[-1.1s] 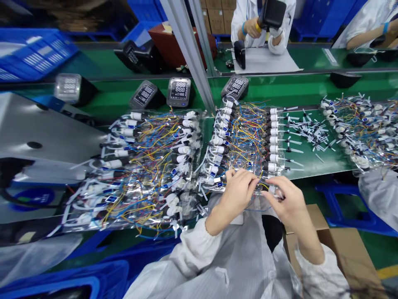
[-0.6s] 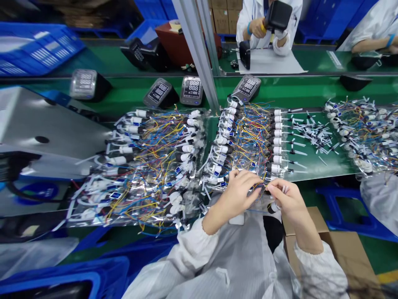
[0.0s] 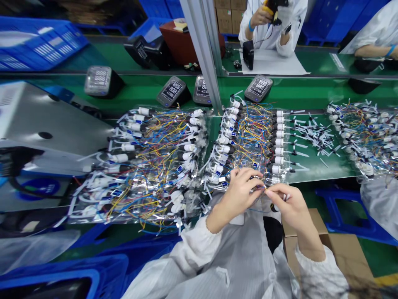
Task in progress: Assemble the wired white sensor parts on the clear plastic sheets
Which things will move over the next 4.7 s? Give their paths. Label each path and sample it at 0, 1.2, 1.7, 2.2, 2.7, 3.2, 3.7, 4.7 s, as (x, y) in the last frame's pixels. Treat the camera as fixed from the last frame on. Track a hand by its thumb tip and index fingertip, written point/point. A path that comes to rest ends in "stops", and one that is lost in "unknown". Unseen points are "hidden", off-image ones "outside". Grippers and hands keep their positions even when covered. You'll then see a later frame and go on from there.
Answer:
white cylindrical part with wires and tube: (277, 205) (340, 224) (319, 207) (316, 205) (315, 206) (314, 206) (313, 207) (302, 223)
left hand: (263, 188)/(264, 187) (289, 199)/(290, 190) (271, 190)/(272, 185) (266, 187)/(262, 190) (265, 186)/(263, 191) (256, 180)/(263, 177) (258, 202)/(256, 191) (285, 229)/(283, 214)
right hand: (269, 193)/(267, 200) outside (345, 197)/(345, 200) (336, 194)/(338, 197) (336, 195)/(336, 197) (333, 195)/(333, 197) (328, 195)/(328, 194) (311, 216)/(313, 217)

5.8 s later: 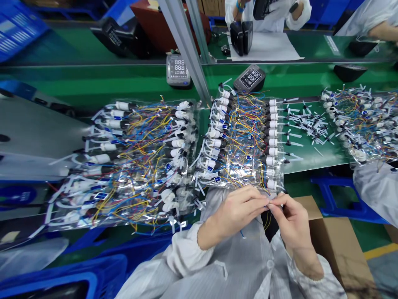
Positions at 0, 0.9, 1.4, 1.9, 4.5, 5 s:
white cylindrical part with wires and tube: (277, 211) (279, 215) (279, 214) (286, 217) hidden (274, 173)
left hand: (267, 208)/(271, 204) (269, 218)/(273, 214) (270, 215)/(273, 211) (278, 225)/(284, 205) (293, 193)/(290, 173) (268, 170)/(267, 171)
right hand: (269, 205)/(270, 208) (271, 209)/(271, 213) (272, 209)/(271, 212) (281, 218)/(282, 223) unknown

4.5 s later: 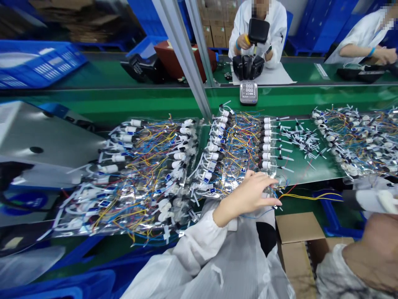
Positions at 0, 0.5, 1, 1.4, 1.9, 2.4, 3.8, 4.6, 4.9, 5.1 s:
white cylindrical part with wires and tube: hidden hidden (308, 225) (274, 215) (271, 216) (270, 217) (274, 220) (264, 175) stops
left hand: (281, 205)/(279, 186) (255, 182)/(255, 183) (231, 188)/(240, 211) (258, 209)/(261, 209) (263, 215)/(261, 208) (258, 214)/(262, 209) (263, 221)/(266, 218) (237, 176)/(238, 171) (228, 188)/(232, 195) (247, 209)/(259, 204)

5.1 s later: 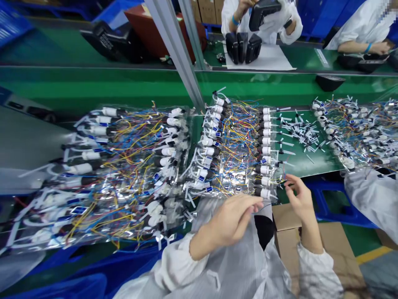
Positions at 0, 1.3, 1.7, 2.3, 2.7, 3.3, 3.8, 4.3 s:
left hand: (250, 211)/(263, 205) (271, 194)/(272, 183) (265, 193)/(271, 185) (257, 186)/(260, 178) (256, 183)/(259, 178) (267, 221)/(269, 207) (256, 199)/(258, 193) unknown
right hand: (287, 185)/(287, 175) (288, 187)/(293, 181) (280, 194)/(283, 187) (268, 198)/(252, 184) (286, 201)/(284, 193) (275, 212)/(274, 207) (297, 193)/(295, 196) (288, 159)/(290, 159)

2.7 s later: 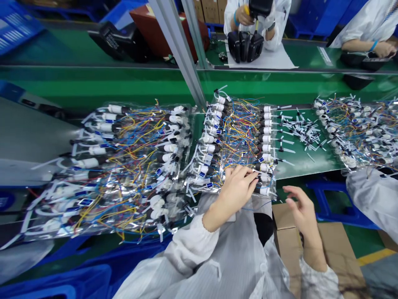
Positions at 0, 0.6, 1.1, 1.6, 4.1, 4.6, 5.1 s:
white cylindrical part with wires and tube: (267, 158) (267, 158) (267, 158) (267, 156) hidden hidden outside
left hand: (256, 180)/(259, 175) (266, 217)/(268, 204) (255, 196)/(258, 190) unknown
right hand: (285, 198)/(284, 190) (274, 208)/(273, 204) (297, 191)/(294, 194) (288, 156)/(290, 157) unknown

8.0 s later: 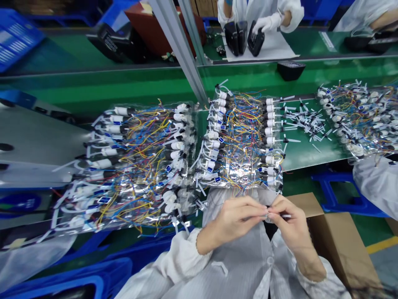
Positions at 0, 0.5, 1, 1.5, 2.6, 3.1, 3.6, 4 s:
white cylindrical part with wires and tube: (275, 217) (287, 191) (301, 161) (317, 126) (272, 148) stops
white cylindrical part with wires and tube: (270, 140) (270, 140) (270, 140) (270, 140) (270, 140) (270, 140) (270, 140) (288, 134)
left hand: (265, 219)/(269, 215) (253, 248)/(274, 225) (272, 151)/(270, 148) (275, 154)/(277, 153) (269, 165)/(268, 160) (255, 157)/(256, 159) (248, 125)/(257, 125) (250, 134)/(253, 130)

